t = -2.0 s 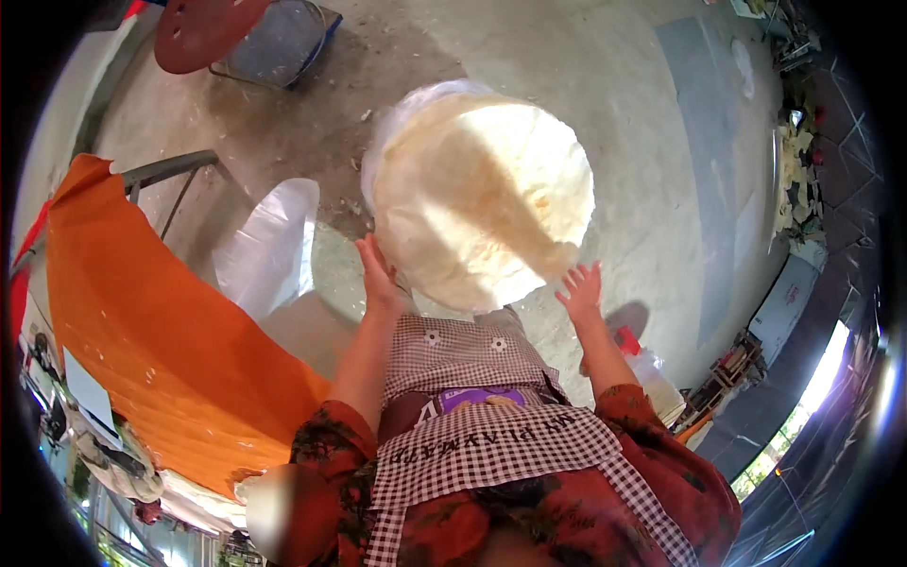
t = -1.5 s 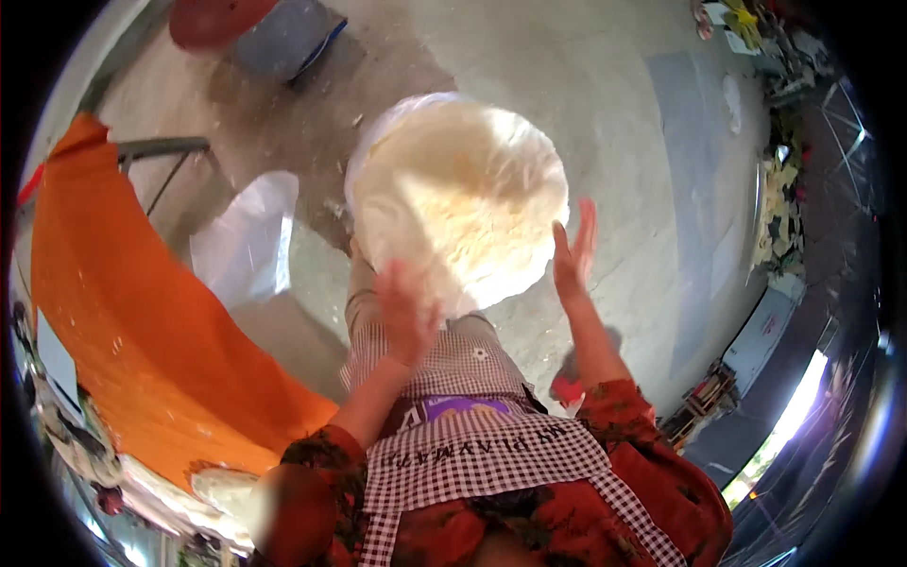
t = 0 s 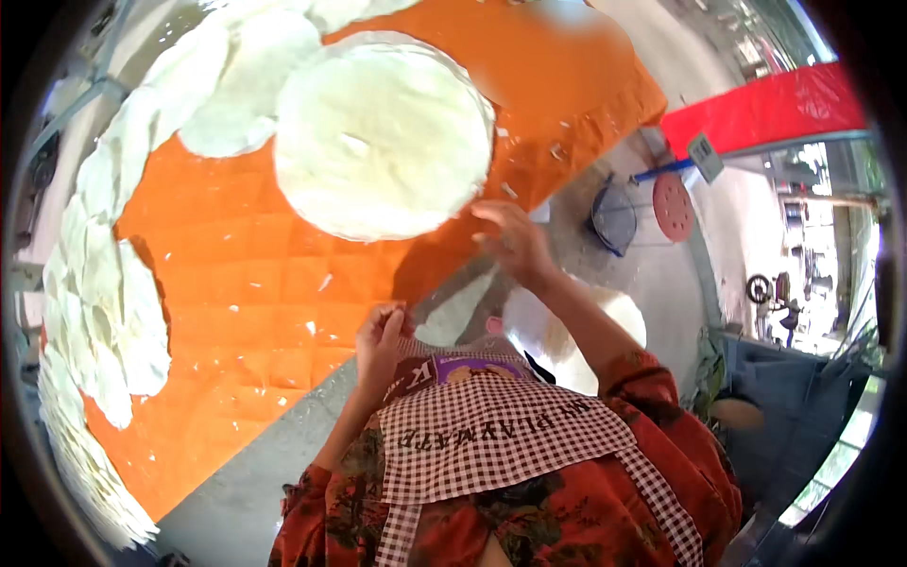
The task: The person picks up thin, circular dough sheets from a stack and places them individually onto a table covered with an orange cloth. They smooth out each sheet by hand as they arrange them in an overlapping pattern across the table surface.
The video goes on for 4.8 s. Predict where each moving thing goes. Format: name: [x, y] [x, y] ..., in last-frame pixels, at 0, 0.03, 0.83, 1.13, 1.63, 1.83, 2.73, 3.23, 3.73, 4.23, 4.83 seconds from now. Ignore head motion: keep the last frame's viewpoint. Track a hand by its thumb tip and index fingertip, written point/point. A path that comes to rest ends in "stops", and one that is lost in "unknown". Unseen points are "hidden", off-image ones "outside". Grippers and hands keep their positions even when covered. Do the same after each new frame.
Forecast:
stack of round dough sheets: [383, 142] [383, 142] [371, 121] [347, 36] [360, 127] [361, 131] [372, 116] [370, 115] [368, 114] [336, 91] [348, 97]
left hand: [403, 321]/[409, 315] [393, 306]/[399, 300] [389, 242]/[378, 228] [402, 237]/[392, 221] [354, 222]/[356, 227] [355, 219]/[358, 220] [368, 229]/[362, 224] [373, 214]/[373, 206] [370, 207]/[371, 193] [386, 202]/[380, 193] [383, 202]/[377, 205]
right hand: [490, 251]/[489, 228] [458, 234]/[455, 202] [404, 198]/[402, 197] outside [410, 176]/[402, 175] [416, 188]/[406, 180] [424, 163]/[420, 161] [419, 162]/[412, 160] [413, 169]/[402, 159] [398, 67]/[395, 75] [380, 84]/[382, 80]

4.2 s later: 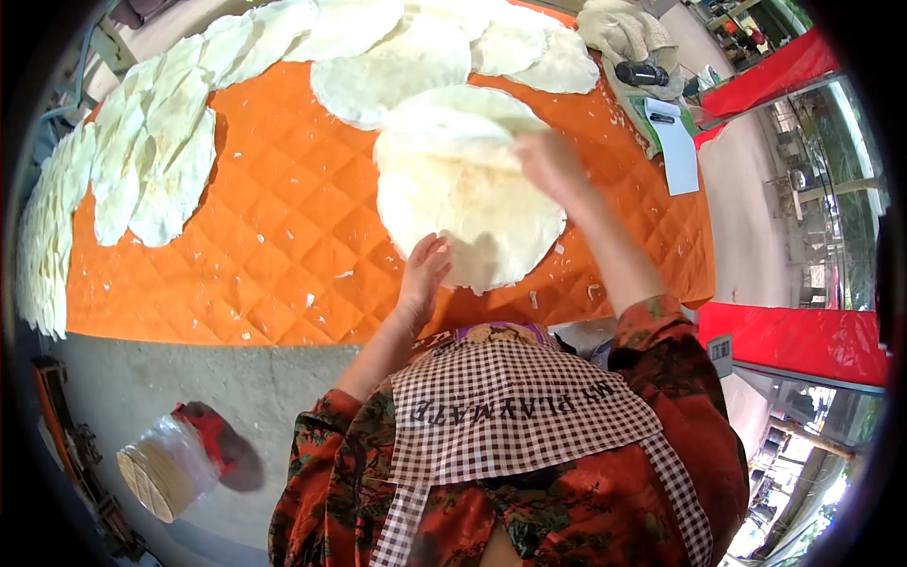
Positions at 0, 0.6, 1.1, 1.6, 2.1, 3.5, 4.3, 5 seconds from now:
stack of round dough sheets: [461, 135] [465, 143] [521, 3] [471, 173] [473, 175] [476, 181] [492, 84] [476, 183]
right hand: [520, 151]/[513, 154] [497, 151]/[500, 148] [576, 60]/[576, 57] [496, 243]/[493, 236] [494, 249]/[490, 224] [492, 246]/[490, 240] [553, 163]/[537, 151] [478, 253]/[490, 233]

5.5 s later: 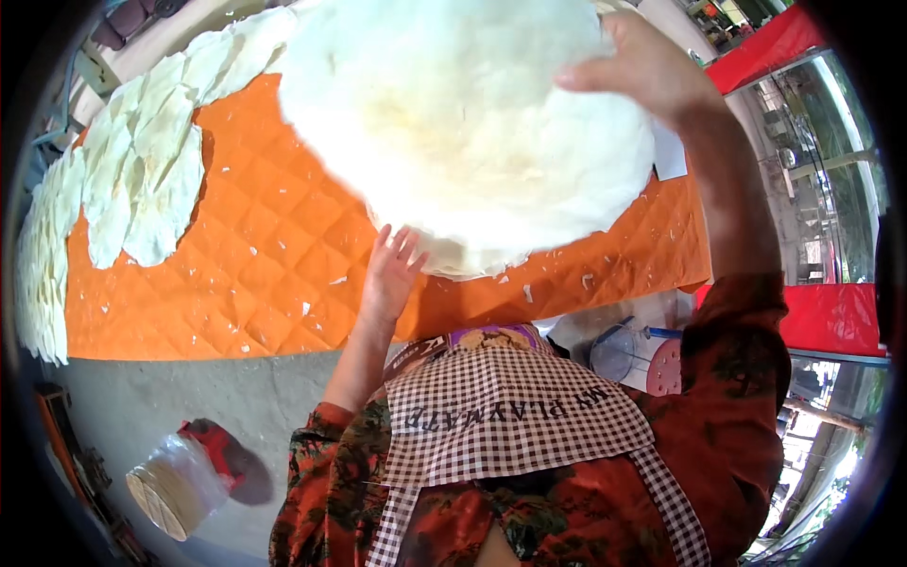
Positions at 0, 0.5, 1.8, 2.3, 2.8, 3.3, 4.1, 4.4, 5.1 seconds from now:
stack of round dough sheets: [468, 120] [455, 196] [464, 210] [518, 347] [544, 477] [542, 469] [533, 457] [543, 465] [522, 450]
left hand: [386, 242]/[398, 230] [388, 237]/[392, 229] [361, 211]/[375, 208] [458, 276]/[467, 247] [541, 442]/[552, 430] [562, 436]/[566, 432] [550, 415]/[558, 408] [571, 425]/[580, 425] [592, 394]/[581, 383]
right hand: [555, 81]/[538, 46] [525, 164]/[517, 164] [536, 243]/[542, 212] [525, 414]/[544, 399] [522, 519]/[533, 519] [495, 500]/[497, 498] [492, 501]/[492, 491] [499, 499]/[499, 496] [479, 436]/[479, 433]

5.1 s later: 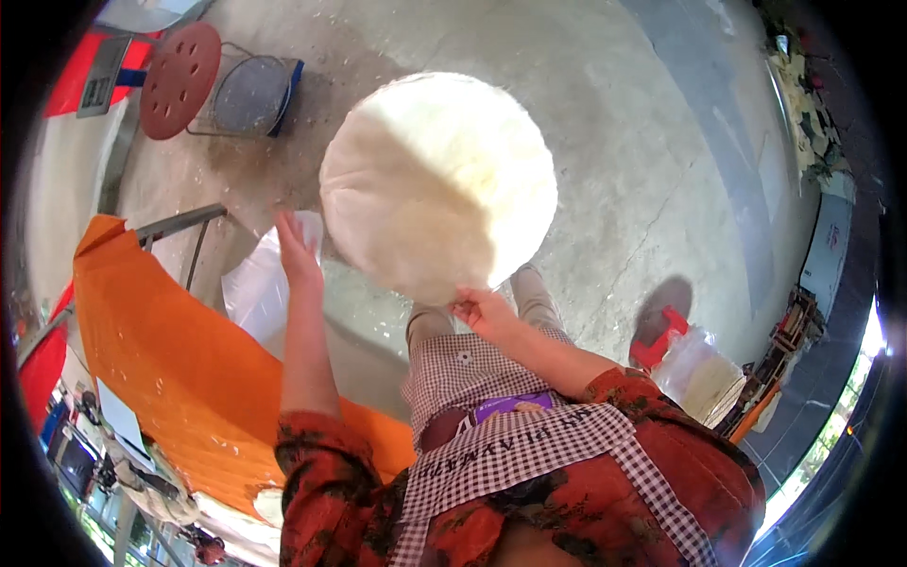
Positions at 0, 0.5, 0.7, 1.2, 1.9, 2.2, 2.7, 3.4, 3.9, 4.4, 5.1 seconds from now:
stack of round dough sheets: [269, 506] [269, 506] [269, 506] [269, 506] outside outside outside outside outside outside outside
left hand: [274, 218]/[285, 211] [330, 257]/[350, 232] [331, 291]/[346, 279] [404, 365]/[404, 345] [386, 530]/[377, 525] [378, 520]/[380, 509] [390, 521]/[392, 511] [377, 515]/[374, 505] [373, 513]/[366, 502] [372, 511]/[364, 501] [361, 514]/[355, 508]
right hand: [462, 289]/[459, 288] [567, 195]/[538, 195] [590, 179]/[564, 184] [564, 119]/[549, 114] [332, 495]/[335, 510] [302, 538]/[305, 538] [326, 505]/[329, 515] [313, 551]/[313, 552] [312, 506]/[316, 506] [308, 513]/[314, 513] [310, 511]/[313, 513]

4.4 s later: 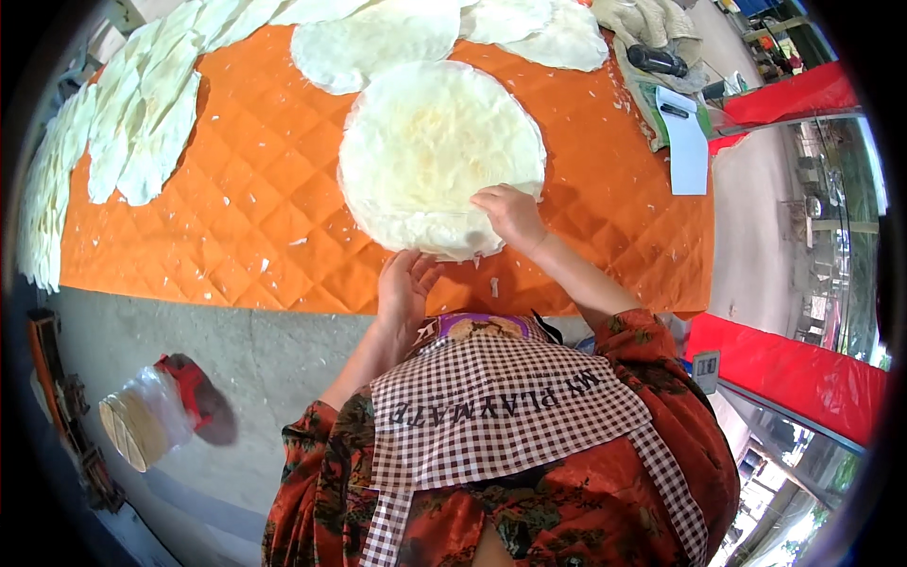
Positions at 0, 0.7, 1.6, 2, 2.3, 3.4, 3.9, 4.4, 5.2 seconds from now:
stack of round dough sheets: [442, 159] [446, 157] [446, 143] [441, 160] [442, 158] [437, 159] [440, 161] [439, 139] [434, 191]
left hand: [408, 251]/[416, 244] [418, 235]/[424, 228] [413, 262]/[410, 252] [414, 250]/[426, 244] [418, 246]/[430, 237] [393, 258]/[380, 249] [397, 243]/[408, 235] [343, 214]/[357, 192] [341, 207]/[321, 200]
right hand: [488, 205]/[477, 202] [489, 221]/[483, 213] [497, 202]/[486, 199] [482, 227]/[479, 224] [469, 233]/[470, 223] [477, 219]/[471, 215] [474, 243]/[467, 219] [565, 99]/[558, 73] [513, 190]/[519, 201]

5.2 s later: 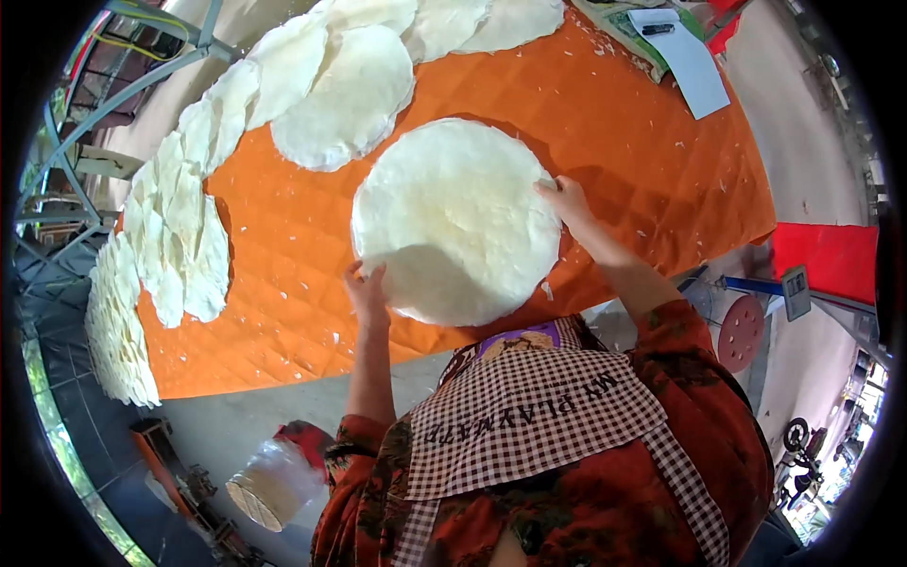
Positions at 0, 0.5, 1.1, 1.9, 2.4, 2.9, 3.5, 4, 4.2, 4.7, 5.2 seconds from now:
stack of round dough sheets: [456, 223] [463, 220] [460, 229] [578, 439] [604, 456] [605, 444] [597, 442] hidden hidden hidden hidden
overlapping round dough sheets: [281, 71] [281, 71] [281, 71] [281, 71] [281, 71] [281, 71] [281, 71] [281, 71] [284, 78] [270, 109] [281, 86]
left hand: [383, 265]/[364, 264] [379, 261]/[381, 260] [366, 256]/[371, 249] [533, 359]/[539, 343] [589, 391]/[591, 385] [585, 385]/[585, 374] [470, 339]/[472, 331] [327, 211]/[316, 208] [322, 219]/[314, 217] [320, 236]/[312, 232] [317, 222]/[312, 219]
right hand: [535, 185]/[547, 192] [537, 188]/[538, 195] [533, 213]/[527, 203] [564, 455]/[576, 445] [589, 480]/[593, 474] [587, 471]/[590, 470] [597, 438]/[606, 435] [387, 138]/[390, 143] [275, 109]/[279, 112] [255, 80]/[260, 80] [302, 45]/[315, 38]

